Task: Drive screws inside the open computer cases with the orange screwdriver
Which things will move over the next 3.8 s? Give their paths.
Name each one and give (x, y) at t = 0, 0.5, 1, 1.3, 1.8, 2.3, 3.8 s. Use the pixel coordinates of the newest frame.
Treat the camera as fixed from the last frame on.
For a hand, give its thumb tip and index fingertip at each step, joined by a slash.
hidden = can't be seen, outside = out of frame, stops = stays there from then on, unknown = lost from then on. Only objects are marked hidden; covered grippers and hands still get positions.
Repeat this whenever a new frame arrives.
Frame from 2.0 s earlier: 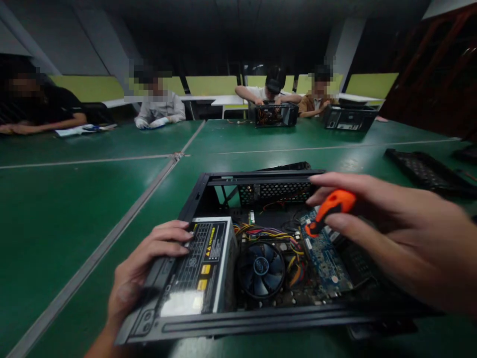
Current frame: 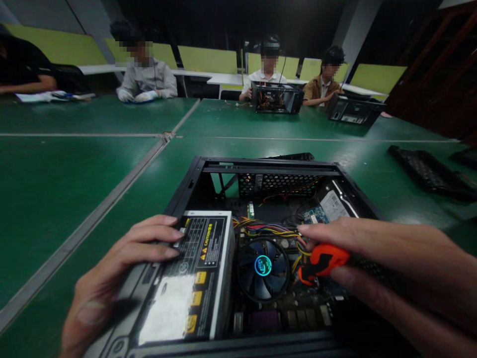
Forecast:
orange and black screwdriver: (319, 265) (312, 268) (305, 271) (255, 259) (240, 279) (253, 225) (240, 226)
left hand: (129, 282)/(170, 261) (130, 275)/(171, 259) (95, 304)/(168, 260) (96, 315)/(169, 262) (98, 321)/(172, 264) (95, 322)/(171, 268) (105, 320)/(172, 267)
right hand: (343, 285)/(309, 236) (335, 288)/(296, 245) (323, 296)/(283, 249) (275, 279)/(238, 265) (244, 296)/(219, 279) (272, 229)/(230, 199) (237, 241)/(226, 221)

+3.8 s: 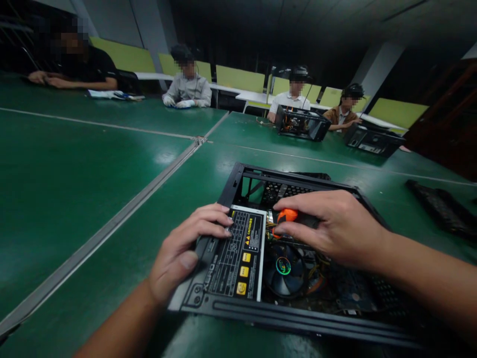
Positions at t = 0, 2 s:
orange and black screwdriver: (285, 218) (370, 265)
open black computer case with teal fan logo: (291, 254) (96, 167)
left hand: (198, 260)/(228, 240) (140, 161)/(122, 160)
right hand: (283, 228)/(274, 213) (343, 243)/(328, 218)

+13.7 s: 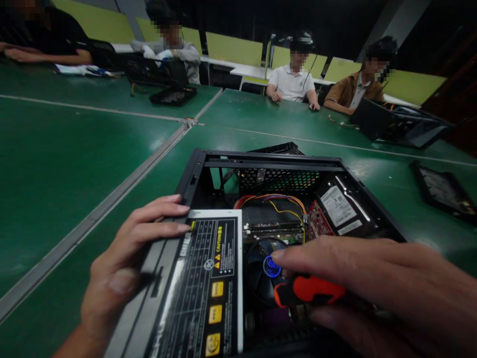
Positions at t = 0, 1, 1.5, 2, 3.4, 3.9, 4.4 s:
orange and black screwdriver: (304, 290) (276, 291) (267, 216) (262, 221) (470, 325) (332, 301) (131, 189)
open black computer case with blue fan logo: (261, 259) (261, 259) (261, 259) (261, 259) (307, 274) (163, 295) outside
left hand: (138, 265)/(186, 234) (134, 268)/(186, 235) (131, 268)/(187, 236) (133, 268)/(186, 237) (309, 277)/(294, 252) (218, 234)/(210, 240) (52, 134)/(37, 151)
right hand: (327, 316)/(284, 267) (305, 289)/(248, 273) (277, 219)/(246, 194) (273, 225)/(241, 202) (454, 269)/(393, 229) (306, 330)/(295, 227) (59, 240)/(135, 163)

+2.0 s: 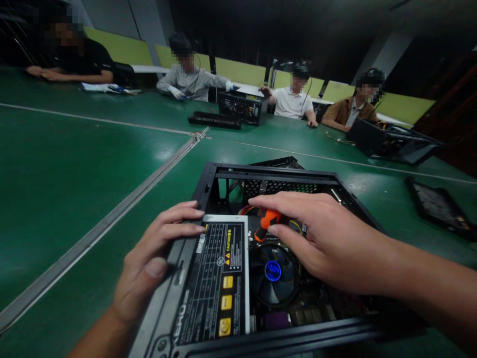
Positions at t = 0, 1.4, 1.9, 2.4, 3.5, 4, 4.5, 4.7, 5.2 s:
orange and black screwdriver: (267, 223) (454, 327) (326, 296) (152, 195) (335, 271) (336, 276) (336, 277) (335, 276) (333, 270)
open black computer case with blue fan logo: (274, 261) (307, 275) (192, 274) (55, 174) (62, 178) stops
left hand: (164, 257)/(202, 236) (307, 280)/(293, 257) (227, 236)/(219, 241) (100, 148)/(87, 162) (282, 256)/(283, 250) (285, 264)/(288, 258) (284, 266)/(288, 261) (284, 267)/(289, 263) (296, 282)/(295, 276)
right hand: (276, 227)/(249, 207) (433, 271)/(383, 238) (303, 314)/(294, 231) (96, 236)/(156, 172) (327, 241)/(318, 246) (318, 246)/(307, 249) (314, 255)/(305, 250) (318, 245)/(306, 248) (334, 231)/(319, 243)

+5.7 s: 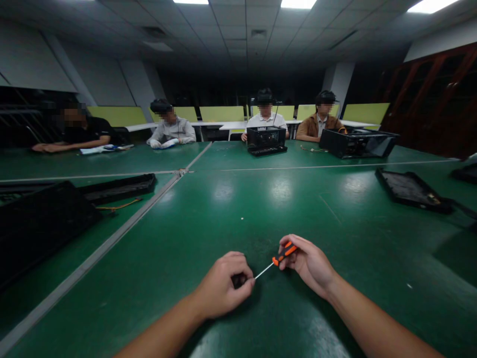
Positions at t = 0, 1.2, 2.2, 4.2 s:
orange and black screwdriver: (280, 258) (275, 255) (277, 259) outside
open black computer case with green motherboard: outside outside outside (210, 318)
left hand: (254, 279)/(252, 287) (243, 250)/(237, 271) (247, 256)/(242, 272) (221, 249)/(246, 208)
right hand: (290, 236)/(283, 243) (279, 271)/(277, 251) (280, 274)/(277, 252) outside/(404, 340)

